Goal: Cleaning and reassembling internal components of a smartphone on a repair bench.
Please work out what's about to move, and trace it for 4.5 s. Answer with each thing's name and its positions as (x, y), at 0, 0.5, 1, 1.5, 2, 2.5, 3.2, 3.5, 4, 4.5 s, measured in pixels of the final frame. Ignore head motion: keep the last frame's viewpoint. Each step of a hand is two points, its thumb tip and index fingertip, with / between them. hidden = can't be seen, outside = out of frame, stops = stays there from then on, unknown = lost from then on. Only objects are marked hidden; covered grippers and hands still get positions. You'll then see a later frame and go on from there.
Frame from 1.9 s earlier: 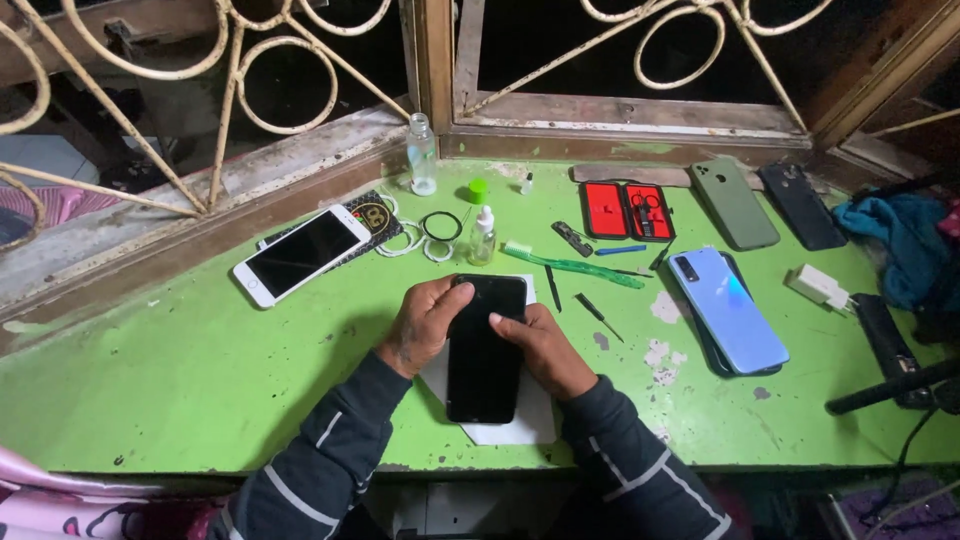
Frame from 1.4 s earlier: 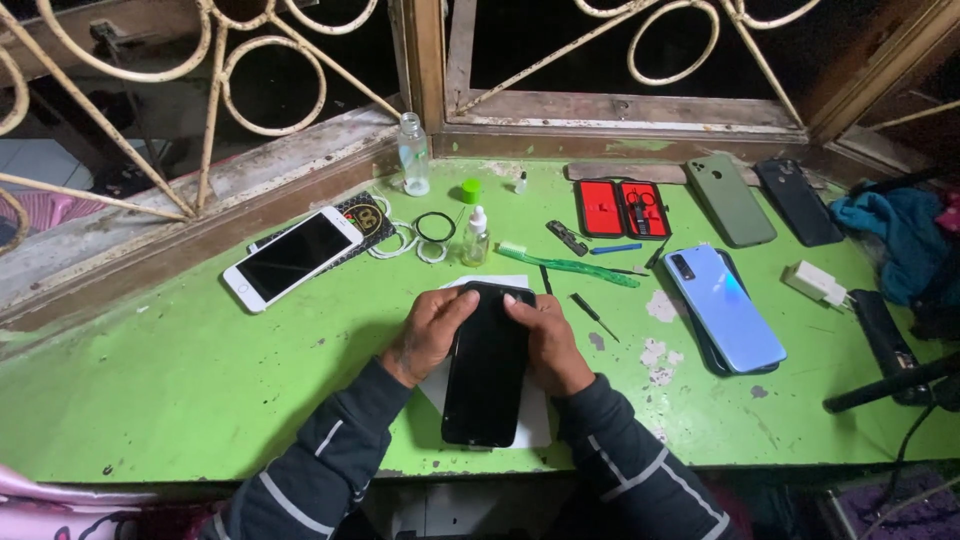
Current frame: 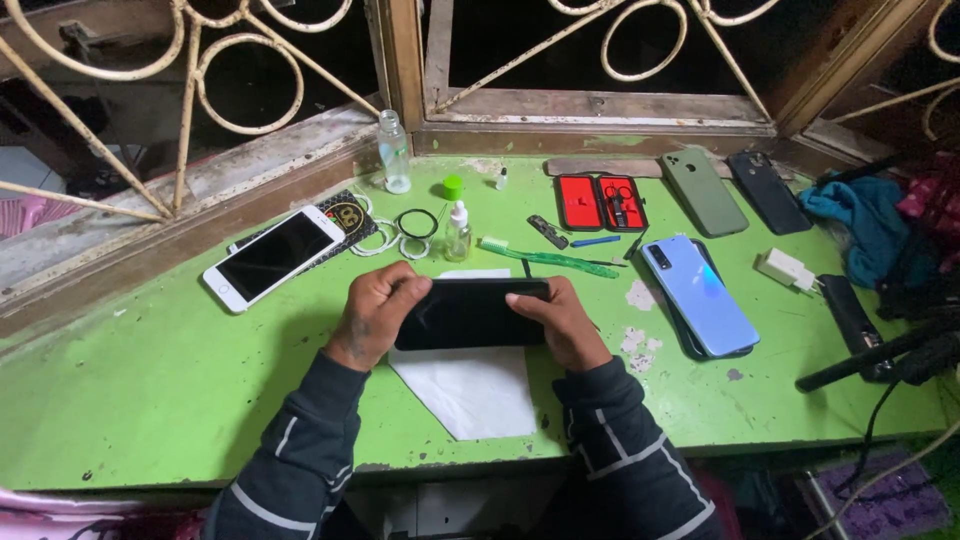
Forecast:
purple smartphone with black screen: (471, 312) (475, 302) (470, 308) (476, 308) (488, 320) (483, 334) (465, 324) (443, 305) (434, 297) (380, 284)
left hand: (427, 279)/(414, 306) (423, 281)/(418, 279) (439, 296)/(419, 283) (443, 294)/(420, 279) (456, 304)/(447, 314) (487, 319)/(470, 328) (449, 300)/(457, 316) (418, 287)/(435, 308) (417, 278)/(453, 268) (354, 267)/(378, 250)
right hand: (508, 298)/(514, 309) (504, 309)/(498, 282) (494, 322)/(488, 301) (499, 321)/(492, 305) (521, 285)/(518, 288) (525, 287)/(519, 306) (477, 309)/(499, 332) (468, 335)/(487, 351) (459, 321)/(470, 344) (473, 418)/(473, 378)

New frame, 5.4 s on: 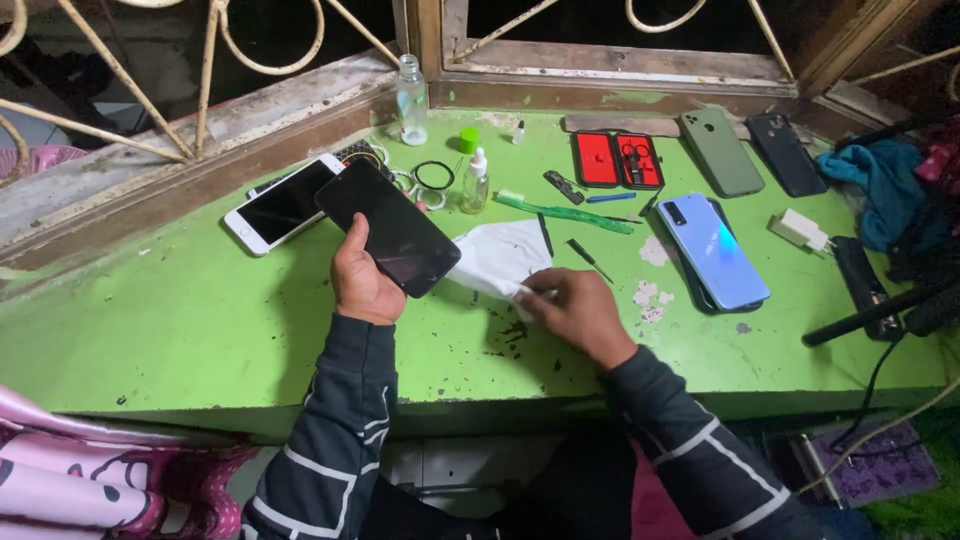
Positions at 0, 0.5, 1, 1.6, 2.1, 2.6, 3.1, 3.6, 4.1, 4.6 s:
purple smartphone with black screen: (389, 228) (389, 231) (389, 233) (391, 231) (449, 267) (469, 277) (457, 291) (443, 287) (450, 278) (456, 270)
white cleaning cloth: (499, 260) (537, 212) (552, 195) (566, 160) (481, 259) (497, 289) (495, 230) (473, 261) stops
left hand: (362, 209)/(387, 197) (363, 210)/(386, 197) (365, 211)/(388, 197) (369, 213)/(386, 201) (450, 241)/(467, 242) (434, 242)/(471, 251) (419, 227)/(467, 214) (382, 207)/(471, 217) (407, 213)/(473, 218) (408, 224)/(479, 224)
right hand: (519, 299)/(520, 286) (570, 217)/(571, 218) (587, 186)/(592, 191) (598, 141)/(602, 144) (465, 305)/(462, 294) (460, 369)/(436, 311) (459, 297)/(447, 240) (423, 339)/(419, 270) (428, 333)/(430, 264) (434, 318)/(450, 257)

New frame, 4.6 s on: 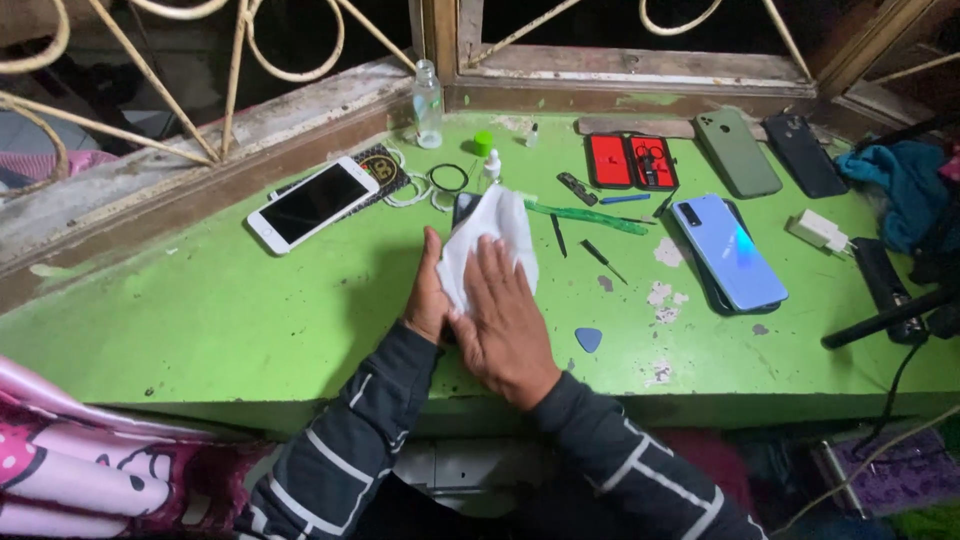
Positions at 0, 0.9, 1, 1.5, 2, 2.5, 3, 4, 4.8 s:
purple smartphone with black screen: (473, 267) (473, 278) (479, 276) (477, 276) (474, 276) (469, 275) (465, 273) hidden (480, 285)
white cleaning cloth: (489, 252) (496, 325) (499, 328) (493, 223) (475, 283) (471, 245) (491, 336) (502, 245) (510, 236)
left hand: (425, 222)/(495, 222) (419, 252)/(488, 241) (421, 254)/(489, 242) (410, 254)/(475, 234) (417, 265)/(476, 210) (400, 251)/(451, 205) (407, 255)/(480, 224) (412, 241)/(486, 232) (452, 232)/(504, 245)
right hand: (450, 314)/(466, 254) (448, 403)/(458, 323) (452, 418)/(459, 339) (453, 288)/(463, 222) (420, 369)/(430, 284) (412, 315)/(426, 238) (449, 415)/(456, 340) (448, 312)/(459, 237) (463, 292)/(490, 231)

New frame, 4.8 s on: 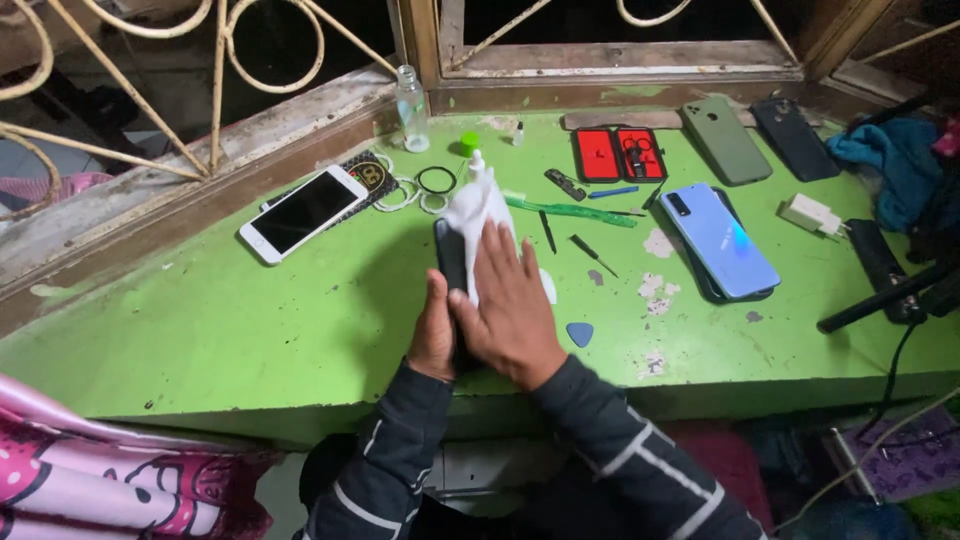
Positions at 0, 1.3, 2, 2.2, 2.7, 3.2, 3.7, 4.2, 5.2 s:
purple smartphone with black screen: (461, 288) (471, 287) (442, 280) (437, 280) (429, 302) (430, 305) (430, 308) (440, 299) (421, 297)
white cleaning cloth: (492, 237) (513, 277) (481, 281) (479, 275) (464, 297) (477, 282) (459, 313) (462, 354) (611, 309)
left hand: (429, 235)/(483, 246) (428, 266)/(448, 256) (430, 275)/(446, 243) (408, 274)/(482, 249) (372, 283)/(461, 258) (365, 292)/(456, 262) (368, 297)/(435, 269) (423, 288)/(461, 261) (405, 278)/(413, 259)
right hand: (447, 296)/(472, 233) (500, 301)/(493, 301) (463, 333)/(460, 318) (448, 339)/(459, 269) (437, 366)/(451, 283) (439, 347)/(453, 276) (436, 380)/(462, 304) (497, 429)/(450, 366) (611, 373)/(610, 326)

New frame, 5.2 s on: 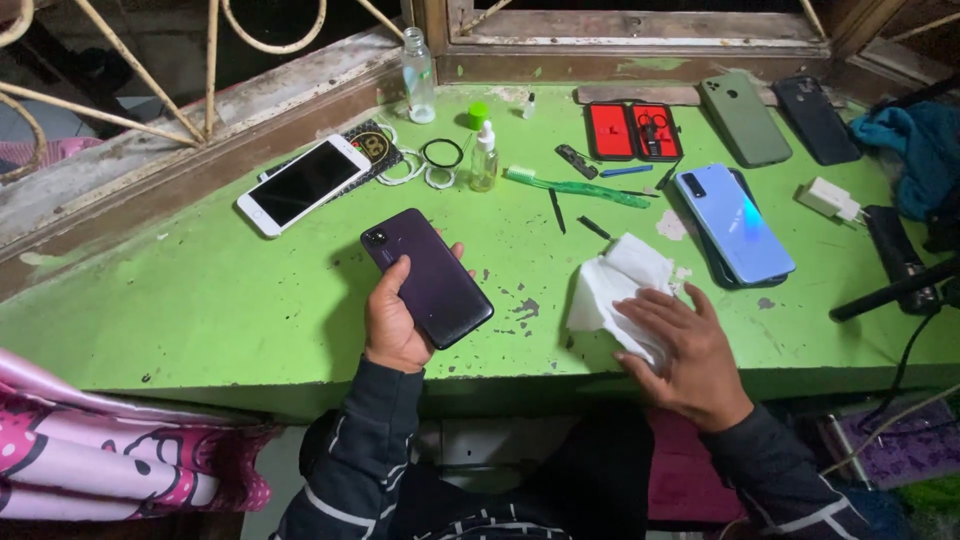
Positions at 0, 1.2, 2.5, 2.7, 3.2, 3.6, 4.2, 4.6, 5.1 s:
purple smartphone with black screen: (426, 278) (485, 260) (475, 266) (472, 264) (468, 250) (444, 236) (395, 232) (492, 267) (504, 278)
white cleaning cloth: (624, 295) (658, 280) (658, 280) (658, 280) (659, 257) (660, 178) (494, 301) (504, 309) (511, 305)
left hand: (409, 258)/(417, 238) (423, 226)/(412, 198) (470, 305)/(478, 236) (469, 299)/(475, 231) (465, 287)/(463, 220) (444, 268)/(429, 204) (402, 275)/(375, 196) (487, 305)/(490, 234) (503, 314)/(509, 249)
right hand: (619, 359)/(619, 311) (519, 272)/(504, 244) (549, 195)/(540, 189) (666, 206)/(660, 177) (639, 284)/(631, 275) (656, 185)/(655, 173) (435, 307)/(433, 281) (537, 325)/(523, 302) (601, 316)/(602, 307)

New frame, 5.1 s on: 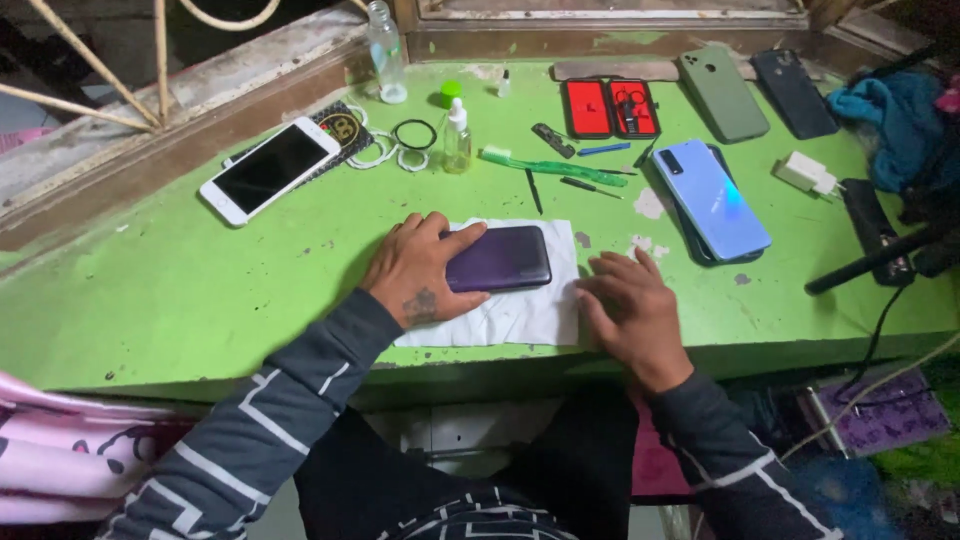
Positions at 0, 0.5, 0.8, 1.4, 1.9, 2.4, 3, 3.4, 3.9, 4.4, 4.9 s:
left hand: (479, 296)/(483, 230) (480, 301)/(480, 236) (481, 299)/(477, 237) (521, 304)/(534, 232) (525, 299)/(542, 234) (523, 296)/(543, 231) (521, 297)/(533, 245) (522, 297)/(533, 245) (524, 293)/(537, 238) stops
right hand: (577, 295)/(578, 286) (557, 307)/(560, 285) (560, 306)/(564, 285) (562, 306)/(559, 275) (558, 310)/(556, 283) (603, 298)/(595, 281) (595, 316)/(589, 295) (589, 321)/(576, 303) (613, 325)/(614, 292) (603, 309)/(605, 282) (563, 310)/(560, 284)

